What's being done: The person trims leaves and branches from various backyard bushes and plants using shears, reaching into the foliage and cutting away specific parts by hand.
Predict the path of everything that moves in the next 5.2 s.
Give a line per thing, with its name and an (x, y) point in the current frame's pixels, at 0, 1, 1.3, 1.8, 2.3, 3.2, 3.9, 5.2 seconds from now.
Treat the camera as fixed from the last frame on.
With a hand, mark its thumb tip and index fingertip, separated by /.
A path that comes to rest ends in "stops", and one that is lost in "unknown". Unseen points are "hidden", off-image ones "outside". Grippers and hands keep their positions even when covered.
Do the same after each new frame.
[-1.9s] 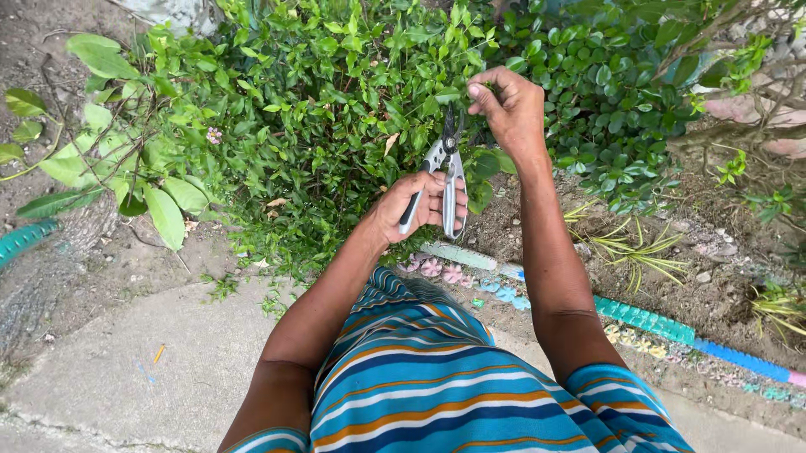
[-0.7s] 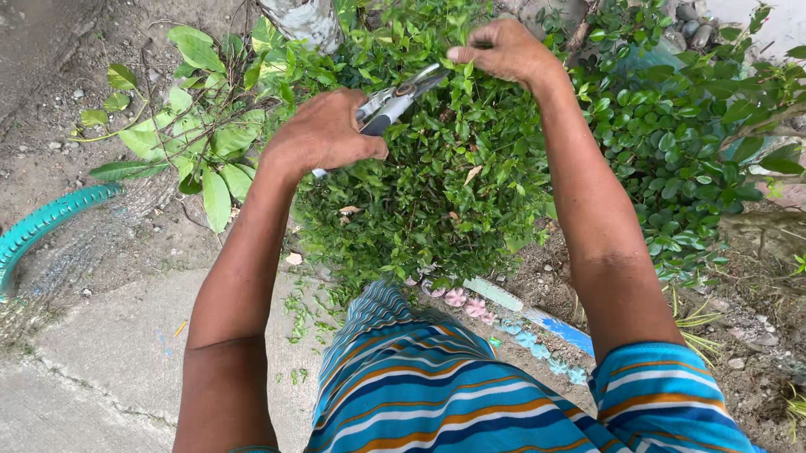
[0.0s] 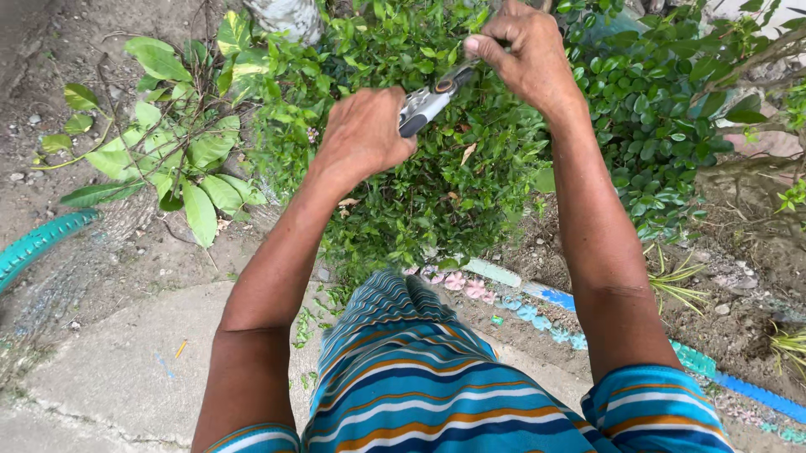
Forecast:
silver pruning shears with dark grip: (426, 104) (451, 160) (460, 148) (396, 230) (290, 226) (239, 96) (296, 90) (189, 144)
left hand: (401, 140)/(391, 122) (448, 172)/(462, 183) (458, 167)/(467, 174) (384, 248)/(411, 253) (279, 261)/(276, 217) (229, 138)/(226, 73) (281, 122)/(289, 67) (192, 154)/(198, 159)
right hand: (473, 46)/(485, 40) (512, 104)/(517, 114) (512, 112)/(517, 129) (431, 291)/(435, 291) (384, 293)/(404, 269) (331, 103)/(346, 88) (336, 112)/(328, 101) (230, 239)/(235, 221)

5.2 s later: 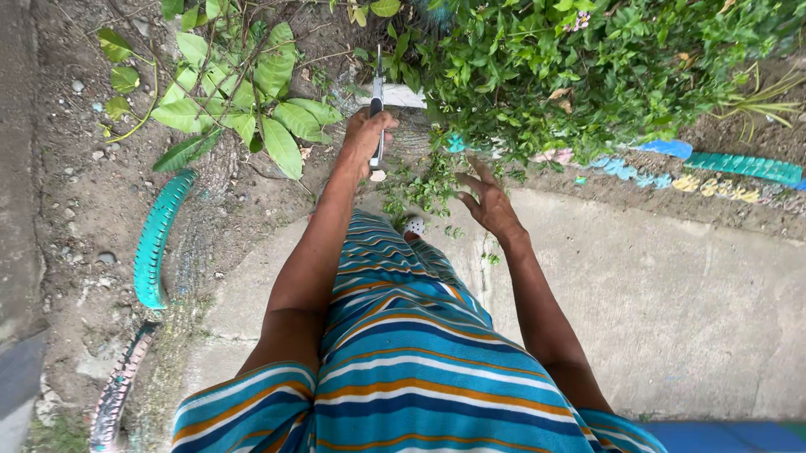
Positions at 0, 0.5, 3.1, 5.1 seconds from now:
silver pruning shears with dark grip: (377, 107) (301, 128) outside outside
left hand: (386, 117)/(388, 120) (309, 151)/(310, 148) outside outside
right hand: (458, 193)/(457, 172) (416, 123)/(418, 131) outside unknown

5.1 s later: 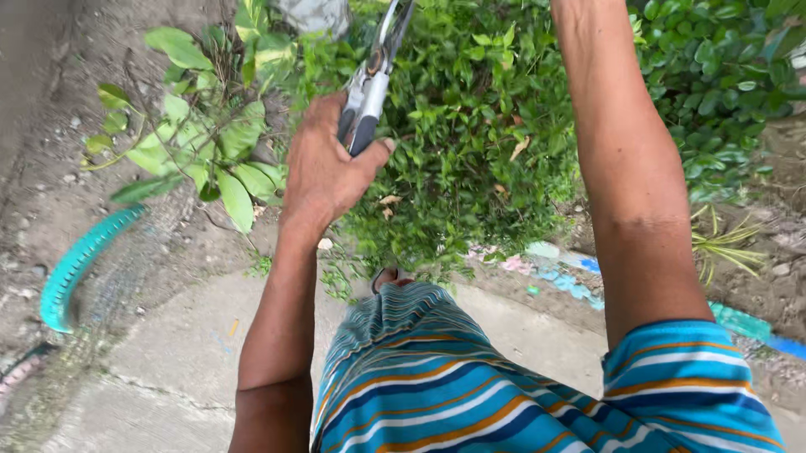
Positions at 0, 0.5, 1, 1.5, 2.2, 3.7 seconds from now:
silver pruning shears with dark grip: (370, 91) (335, 159) (321, 118) (300, 65) (294, 128) (284, 82)
left hand: (389, 148)/(350, 105) (350, 205)/(329, 173) (342, 162)/(325, 147) (314, 92)/(322, 72) (295, 149)/(303, 146) (259, 99)/(283, 85)

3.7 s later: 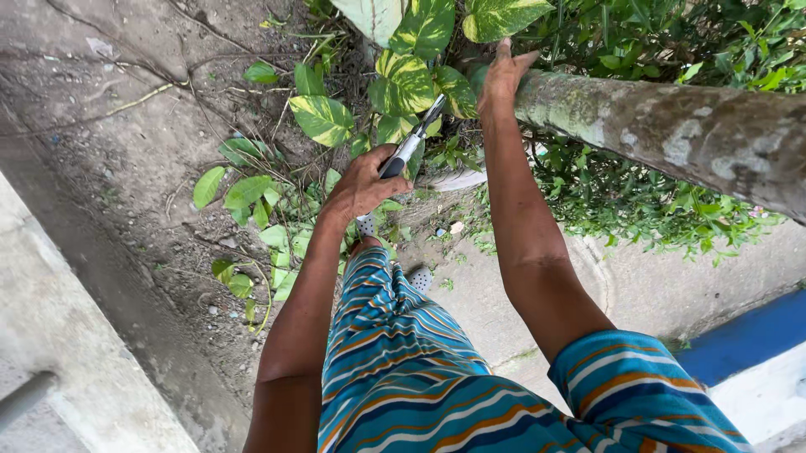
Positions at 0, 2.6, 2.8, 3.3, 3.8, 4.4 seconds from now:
silver pruning shears with dark grip: (405, 148) (453, 217) (466, 175) (524, 114) (469, 191) (441, 256)
green leafy sprig: hidden hidden hidden hidden (531, 242) (512, 244)
left hand: (410, 188)/(398, 153) (453, 239)/(460, 218) (468, 198)/(462, 194) (525, 134)/(518, 133) (480, 204)/(468, 208) (449, 268)/(442, 270)

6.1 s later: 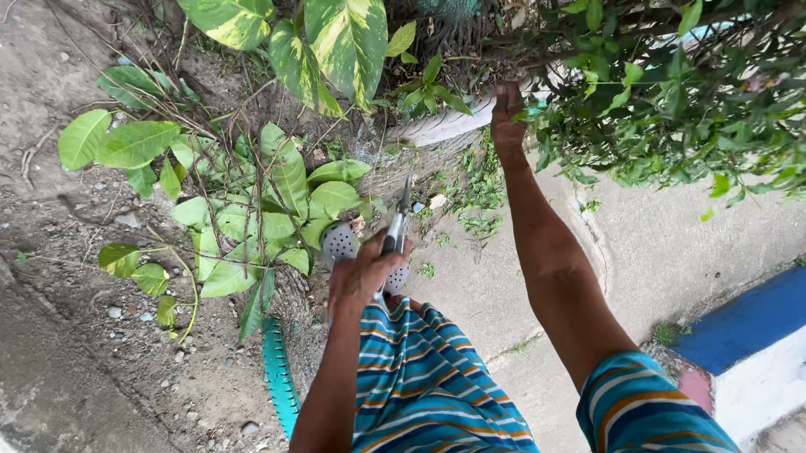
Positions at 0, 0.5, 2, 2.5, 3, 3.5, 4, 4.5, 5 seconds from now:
silver pruning shears with dark grip: (394, 235) (456, 69) (386, 24) (395, 9) (413, 35) (403, 44) (450, 79) (486, 57) (482, 80)
twig with dry tan leaves: hidden hidden hidden hidden hidden outside (527, 94) (518, 92) (574, 137)
left hand: (406, 252)/(408, 236) (453, 100)/(439, 95) (401, 63)/(375, 54) (412, 53)/(385, 31) (418, 85)/(378, 37) (410, 87)/(375, 63) (431, 120)/(413, 100) (478, 90)/(465, 80) (459, 119)/(448, 89)
right hand: (504, 85)/(499, 87) (504, 120)/(491, 120) (455, 141)/(458, 137) outside outside outside (504, 114)/(502, 128) (524, 115)/(520, 110) (561, 139)/(563, 132)

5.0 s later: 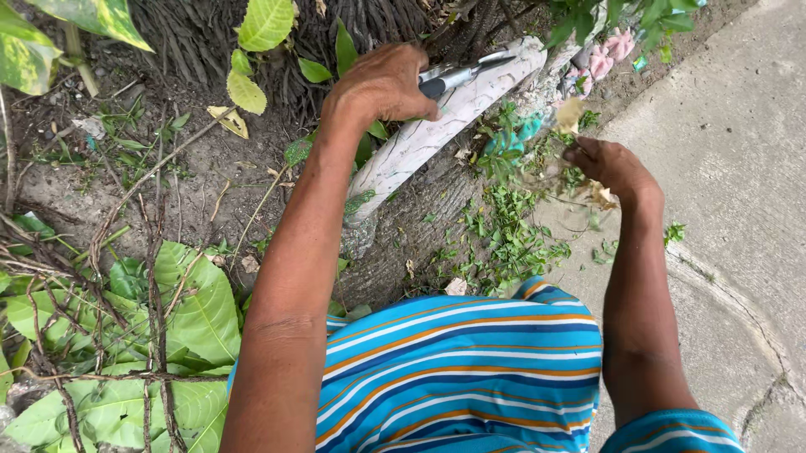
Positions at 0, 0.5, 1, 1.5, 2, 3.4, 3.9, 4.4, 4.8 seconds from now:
silver pruning shears with dark grip: (447, 79) (371, 44) (352, 26) (344, 18) (353, 16) (361, 56) (366, 63) (424, 78) (442, 57)
twig with dry tan leaves: (581, 154) (525, 205) (525, 205) hidden hidden hidden hidden hidden hidden
left hand: (429, 121)/(415, 95) (356, 91)/(342, 64) (351, 78)/(330, 57) (350, 55)/(314, 22) (358, 68)/(337, 48) (369, 92)/(342, 71) (385, 86)/(360, 84) (430, 95)/(424, 101) (456, 67)/(453, 62)
right hand: (567, 159)/(570, 154) (495, 135)/(491, 132) outside outside (437, 41)/(433, 43) (472, 25)/(496, 6) (430, 71)/(440, 43) (478, 96)/(475, 95) (476, 103)/(471, 94)

